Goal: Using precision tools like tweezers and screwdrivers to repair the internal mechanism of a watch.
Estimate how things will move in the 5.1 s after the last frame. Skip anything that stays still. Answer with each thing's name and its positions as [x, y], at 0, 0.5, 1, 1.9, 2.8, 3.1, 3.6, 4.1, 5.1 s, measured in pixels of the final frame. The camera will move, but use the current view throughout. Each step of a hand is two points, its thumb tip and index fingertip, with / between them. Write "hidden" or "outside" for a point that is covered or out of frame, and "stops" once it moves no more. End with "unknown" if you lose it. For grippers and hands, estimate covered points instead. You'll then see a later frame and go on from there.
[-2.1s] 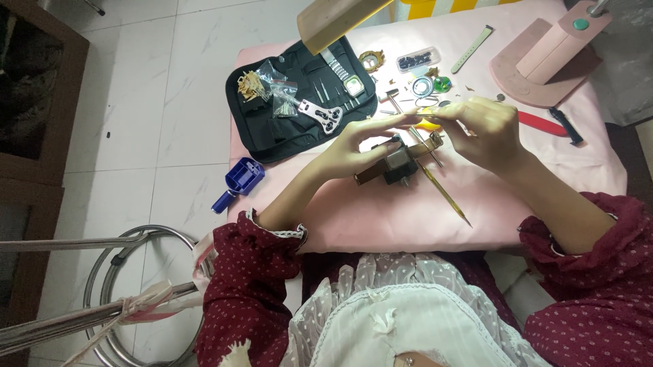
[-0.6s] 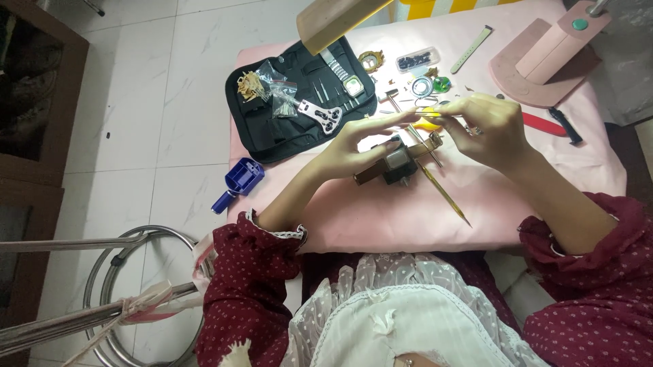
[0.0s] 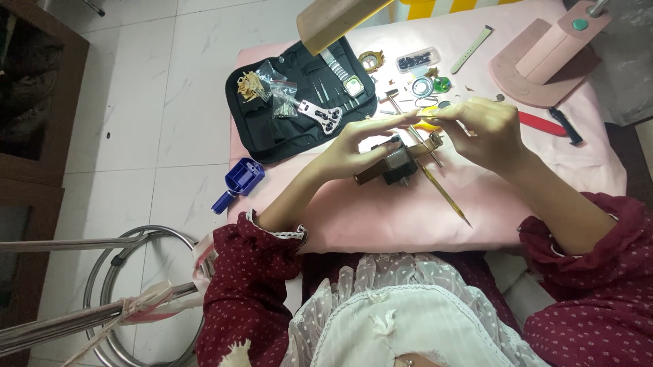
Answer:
left hand: [398, 147]/[412, 114] [399, 146]/[413, 110] [398, 146]/[413, 116] [397, 143]/[414, 117] [395, 146]/[413, 141] [392, 140]/[409, 136] [393, 143]/[409, 139] [393, 138]/[410, 132] [396, 142]/[413, 117]

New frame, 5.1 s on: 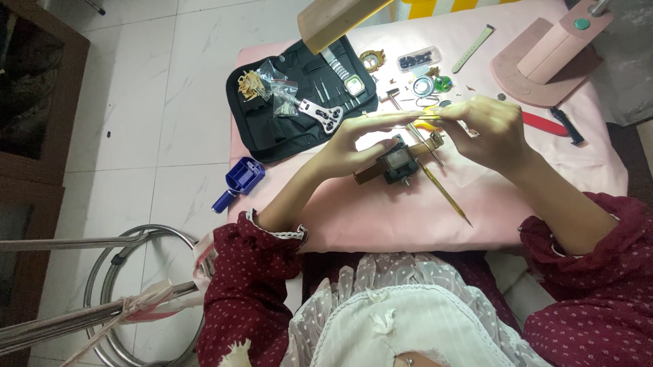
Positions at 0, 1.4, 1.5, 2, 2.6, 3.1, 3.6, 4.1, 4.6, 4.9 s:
left hand: [398, 142]/[414, 117] [383, 143]/[411, 104] [385, 144]/[413, 103] [387, 146]/[416, 109] stops

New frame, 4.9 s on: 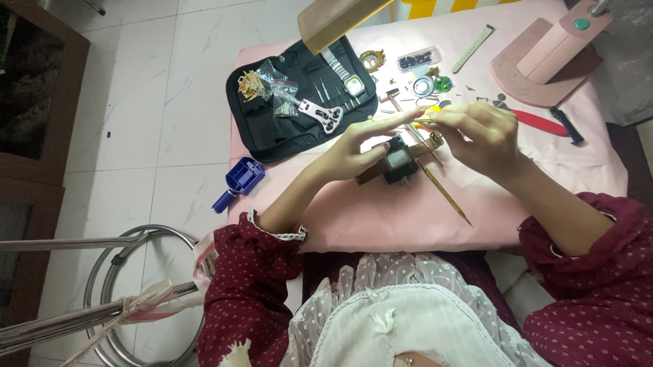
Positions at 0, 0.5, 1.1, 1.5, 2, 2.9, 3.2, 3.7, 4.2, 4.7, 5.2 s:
left hand: [387, 147]/[418, 112] [388, 145]/[417, 112] [393, 137]/[413, 97] [398, 141]/[409, 84] [402, 142]/[406, 83] [405, 141]/[410, 79] [403, 134]/[408, 77] [395, 135]/[412, 82] [389, 132]/[411, 93] [391, 134]/[415, 99] [385, 128]/[409, 93]

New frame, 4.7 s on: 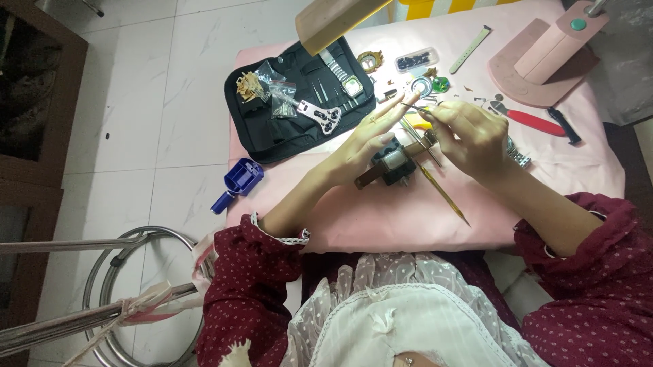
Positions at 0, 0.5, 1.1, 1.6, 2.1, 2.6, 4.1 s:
metal tweezers: [421, 110] [423, 112] [422, 113] [424, 112] [424, 113] [424, 115] [434, 123]

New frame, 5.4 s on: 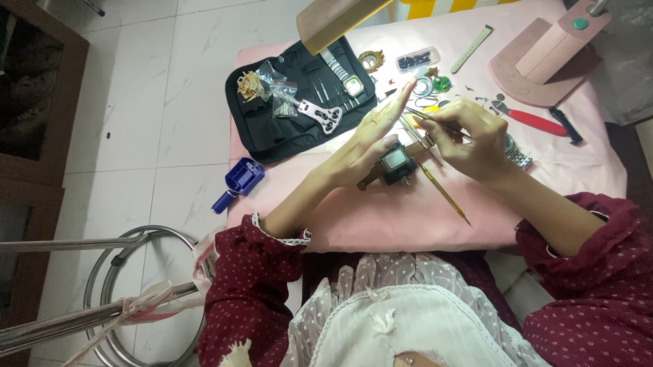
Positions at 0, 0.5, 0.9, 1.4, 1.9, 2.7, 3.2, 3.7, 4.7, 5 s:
metal tweezers: [435, 121] [433, 121] [434, 118] [433, 117] [431, 118] [428, 110] [426, 116] [421, 119] [445, 105] hidden
left hand: [398, 136]/[414, 85] [398, 136]/[414, 86] [397, 137]/[413, 86] [398, 138]/[414, 86] [397, 137]/[413, 86] [366, 108]/[396, 77] [349, 93]/[395, 78] [391, 115]/[394, 118] [393, 163]/[389, 136] [384, 134]/[389, 112]
right hand: [426, 118]/[434, 120] [425, 118]/[432, 122] [429, 116]/[437, 118] [428, 115]/[438, 119] [429, 113]/[437, 119] [430, 112]/[437, 110] [427, 113]/[433, 112] [423, 120]/[423, 118] [444, 115]/[449, 96] [413, 145]/[420, 118]

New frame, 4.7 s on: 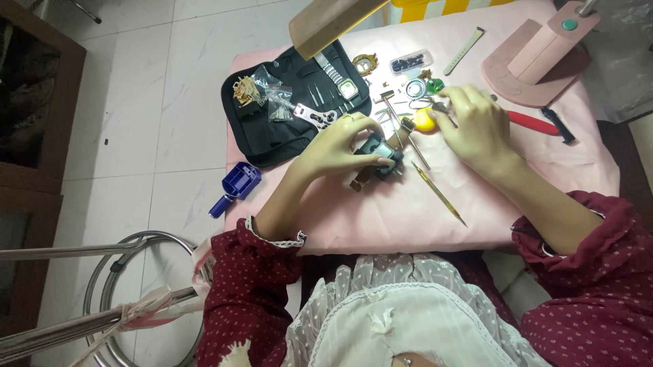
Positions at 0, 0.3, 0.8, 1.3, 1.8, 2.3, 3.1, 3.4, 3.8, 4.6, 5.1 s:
metal tweezers: [439, 105] hidden hidden hidden hidden hidden hidden hidden hidden [453, 122] [453, 122]
small watchmaker's hammer: [407, 133] [407, 133] [399, 135] [408, 112] [411, 94] [411, 93] [406, 91] [406, 88] [409, 94] [410, 138] [431, 134]
brown-strap watch in black holder: [383, 155] [379, 155] [381, 154] [380, 155] [380, 155] [380, 155] [380, 155] [381, 155] [380, 153] [400, 148] [400, 151]
left hand: [387, 164]/[383, 137] [378, 135]/[383, 113] [382, 128]/[391, 122] [382, 123]/[381, 115] [382, 125]/[381, 119] [379, 123]/[383, 120] [384, 140]/[394, 111] [371, 146]/[375, 124] [364, 164]/[369, 151] [351, 195]/[360, 186] [398, 220]/[412, 213]
right hand: [438, 115]/[442, 97] [407, 146]/[413, 119] [409, 156]/[415, 136] [436, 133]/[418, 112] [455, 102]/[432, 76] [444, 98]/[443, 110] [435, 103]/[438, 108] [438, 101]/[441, 107] [418, 120]/[440, 122] [427, 169]/[439, 170] [430, 163]/[437, 169]

